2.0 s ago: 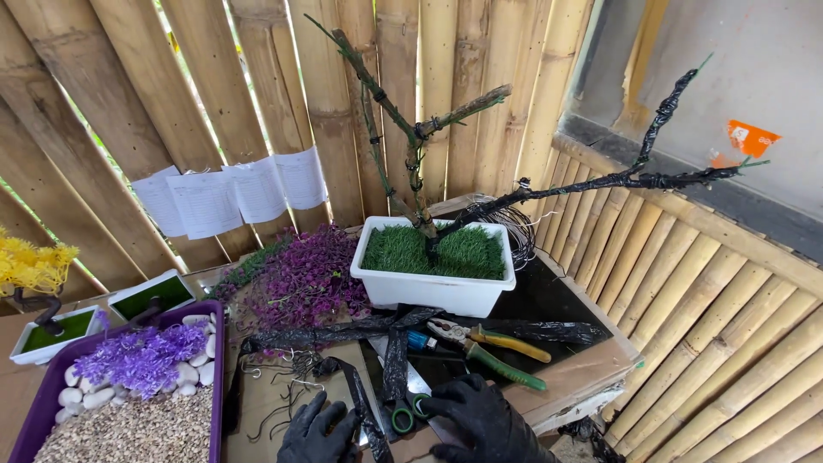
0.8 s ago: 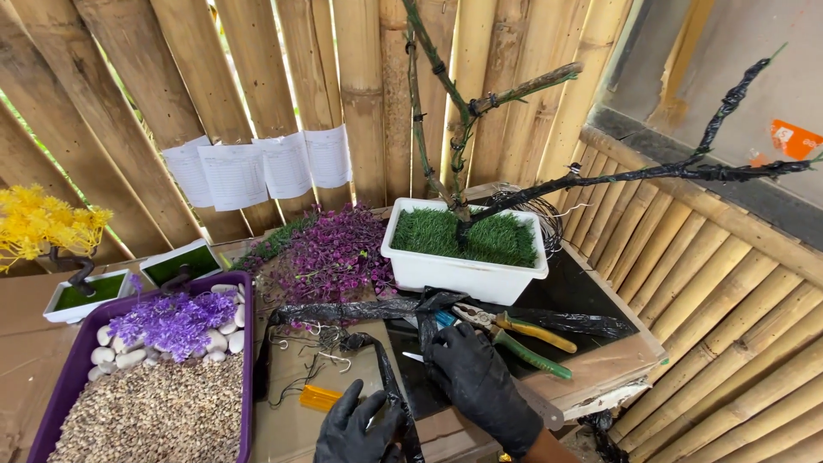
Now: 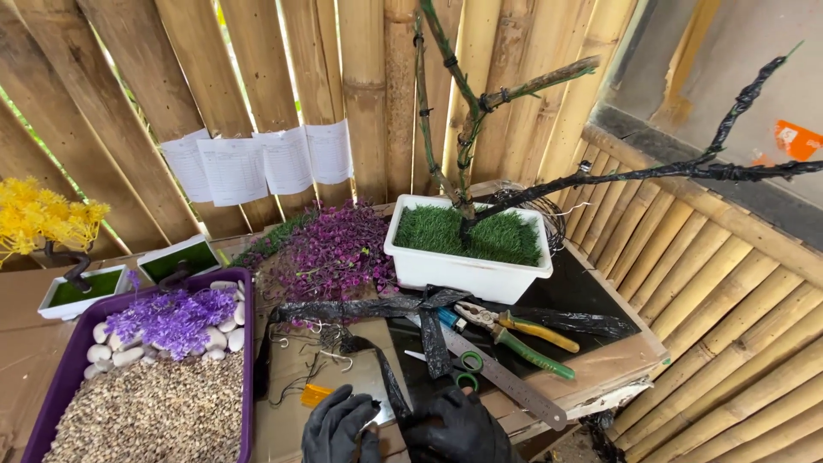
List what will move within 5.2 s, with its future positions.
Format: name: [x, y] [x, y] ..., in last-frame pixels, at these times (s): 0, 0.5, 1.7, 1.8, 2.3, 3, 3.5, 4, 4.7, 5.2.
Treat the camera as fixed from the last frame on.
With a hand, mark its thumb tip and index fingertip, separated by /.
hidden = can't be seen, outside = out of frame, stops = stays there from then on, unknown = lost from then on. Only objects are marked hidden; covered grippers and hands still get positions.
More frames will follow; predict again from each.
black plastic strip: [432, 316] [432, 316] [552, 324] [582, 330] [490, 375] [471, 352] [455, 324] [492, 370] [439, 343] [449, 264]
left hand: [375, 425]/[377, 407] [417, 436]/[414, 397] [480, 395]/[479, 380] [473, 401]/[471, 396] [465, 397]/[467, 377] [418, 343]/[418, 349] [387, 277]/[380, 265] [471, 326]/[468, 313] [468, 265]/[469, 266] [487, 191]/[474, 182]
right hand: [409, 445]/[403, 428] [463, 340]/[463, 299] [581, 312]/[582, 268] [608, 319]/[610, 278] [586, 414]/[581, 350] [521, 353]/[523, 349] [516, 362]/[518, 357] [481, 347]/[487, 318] [507, 272]/[509, 248] [528, 179]/[524, 163]

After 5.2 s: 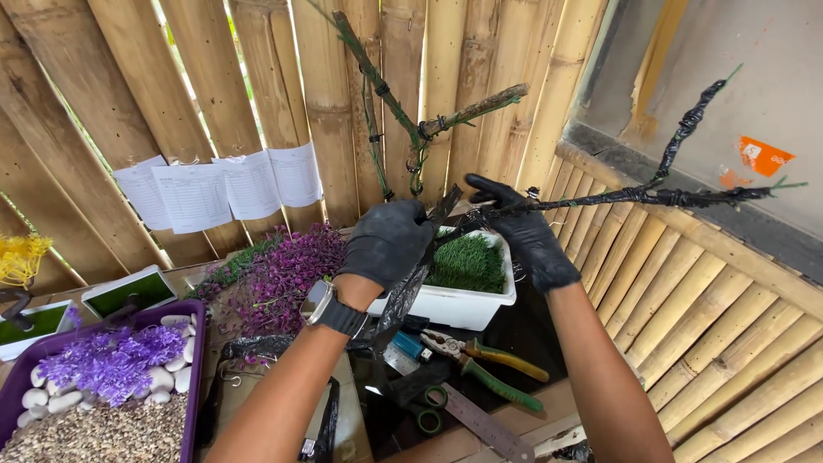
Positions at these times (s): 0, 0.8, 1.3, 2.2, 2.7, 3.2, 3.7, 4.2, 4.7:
black plastic strip: [403, 296] [415, 254] [416, 254] [407, 261] [410, 267] [421, 270] [406, 276] [389, 265] [383, 240]
left hand: [435, 220]/[425, 210] [403, 268]/[401, 262] [396, 274]/[391, 268] [386, 279]/[384, 270] [392, 290]/[388, 285] [413, 296]/[411, 294] [392, 304]/[390, 295] [362, 281]/[363, 275] [355, 241]/[353, 237]
right hand: [476, 207]/[473, 191] [450, 219]/[447, 221] [449, 216]/[445, 214] [445, 219]/[441, 222] [439, 225]/[439, 226] [442, 204]/[442, 206] [439, 223]/[437, 229] stops

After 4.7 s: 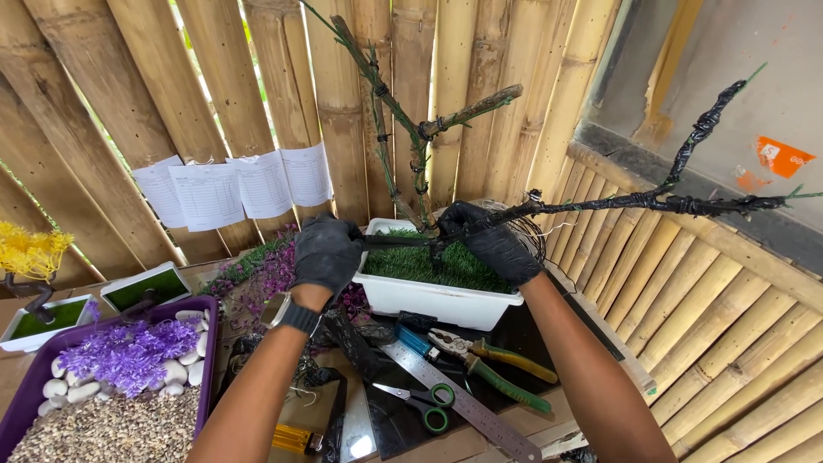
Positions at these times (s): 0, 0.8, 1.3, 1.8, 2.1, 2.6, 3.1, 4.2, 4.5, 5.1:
black plastic strip: [390, 240] [413, 215] [438, 212] [431, 217] [427, 220] [420, 225] [419, 207] [427, 204] [430, 205] [434, 196]
left hand: [361, 241]/[360, 237] [406, 200]/[380, 169] [395, 155]/[414, 154] [433, 167]/[425, 160] [438, 179]/[419, 163] [410, 220]/[397, 194] [428, 231]/[427, 230] [435, 223]/[438, 226] [432, 242]/[436, 236] [429, 231]/[430, 222]
right hand: [441, 221]/[439, 225] [434, 229]/[435, 227] [434, 224]/[436, 199] [442, 226]/[433, 196] [437, 226]/[434, 208] [447, 220]/[443, 207] [453, 215]/[445, 209] [459, 192]/[448, 206] [442, 212]/[449, 203] [435, 219]/[446, 203]

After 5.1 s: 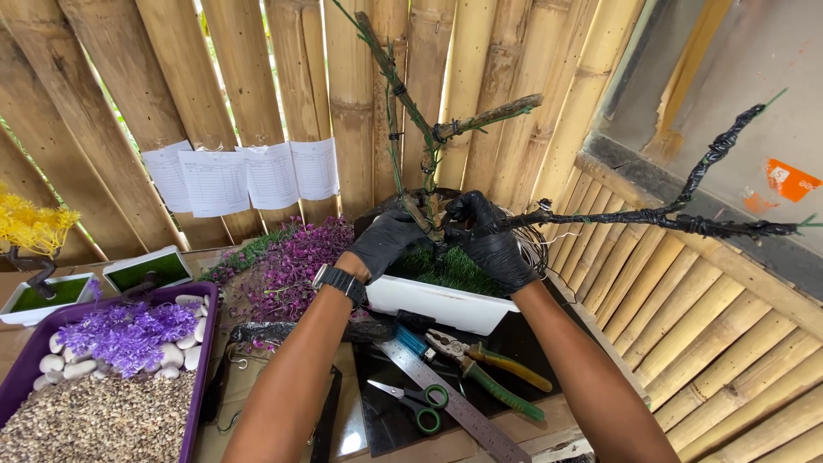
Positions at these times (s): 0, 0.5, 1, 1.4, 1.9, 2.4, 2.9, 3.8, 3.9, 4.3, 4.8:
black plastic strip: [437, 199] [437, 196] [444, 194] [451, 200] [455, 222] [456, 216] [456, 218] [461, 224] [461, 221] [466, 220] [473, 226]
left hand: [429, 234]/[431, 225] [429, 258]/[435, 236] [421, 261]/[431, 237] [423, 264]/[433, 239] [432, 254]/[439, 234] [429, 227]/[433, 218] [439, 233]/[435, 229] [437, 227]/[432, 224] [439, 228]/[434, 225] [434, 228]/[434, 224] [431, 227]/[429, 221]
right hand: [436, 222]/[448, 207] [431, 215]/[453, 202] [458, 213]/[471, 159] [478, 212]/[474, 192] [456, 225]/[455, 222] [443, 232]/[448, 221] [447, 227]/[465, 208] [467, 226]/[470, 217] [472, 220]/[477, 214] [479, 215]/[484, 214] [499, 219]/[487, 211]

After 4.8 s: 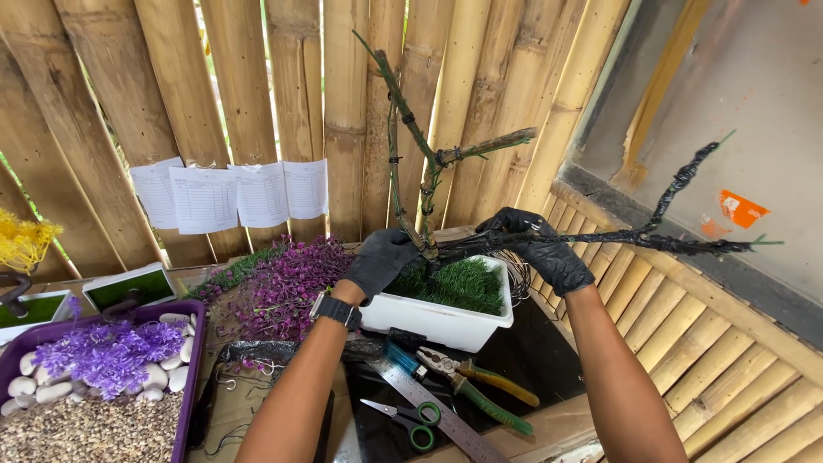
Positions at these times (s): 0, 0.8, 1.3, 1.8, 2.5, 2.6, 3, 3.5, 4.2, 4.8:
black plastic strip: [463, 243] [473, 245] [473, 244] [473, 243] [455, 244] [457, 237] [456, 218] [472, 247] stops
left hand: [422, 244]/[419, 238] [420, 245]/[412, 237] [430, 261]/[422, 260] [445, 279]/[434, 237] [458, 266]/[437, 242] [460, 256]/[437, 243] [446, 251]/[441, 239] [439, 266]/[441, 237] [444, 277]/[441, 243] [438, 287]/[423, 266]
right hand: [489, 236]/[477, 229] [501, 226]/[499, 227] [499, 219]/[490, 215] [499, 213]/[496, 214] [464, 228]/[460, 227] [476, 219]/[470, 221] [495, 168]/[470, 189] [538, 248]/[538, 250] [481, 297]/[480, 269] [498, 284]/[498, 233]

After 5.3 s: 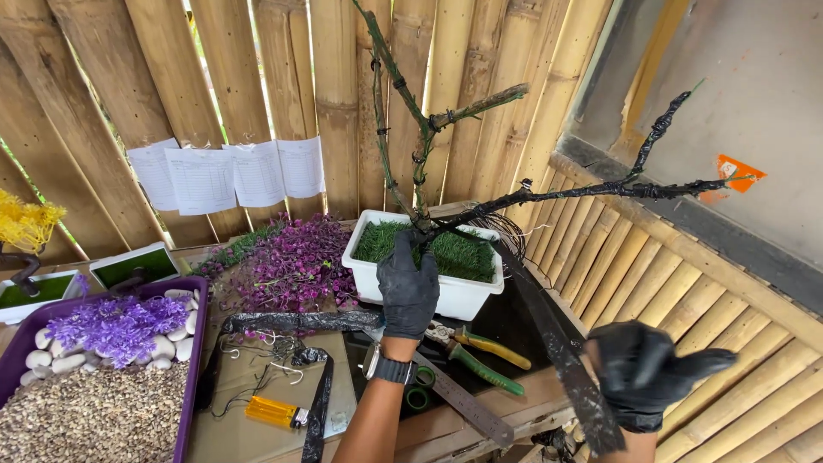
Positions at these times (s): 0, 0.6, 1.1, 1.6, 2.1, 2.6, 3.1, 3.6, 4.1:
black plastic strip: [547, 322] [477, 319] [472, 380] [459, 367] [441, 373] [418, 332] [384, 315] [379, 320] [370, 338]
left hand: [426, 256]/[425, 241] [428, 260]/[426, 243] [422, 257]/[414, 231] [433, 256]/[415, 233] [417, 267]/[408, 226] [416, 242]/[415, 243] [400, 247]/[401, 236] [404, 242]/[403, 232] [434, 261]/[416, 234]
right hand: [735, 365]/[645, 387] [464, 283]/[477, 226] [439, 283]/[441, 281] [430, 262]/[428, 262] [401, 269]/[403, 263] [448, 275]/[454, 263] [435, 201]/[427, 190] [452, 262]/[458, 255] [380, 276]/[359, 265]

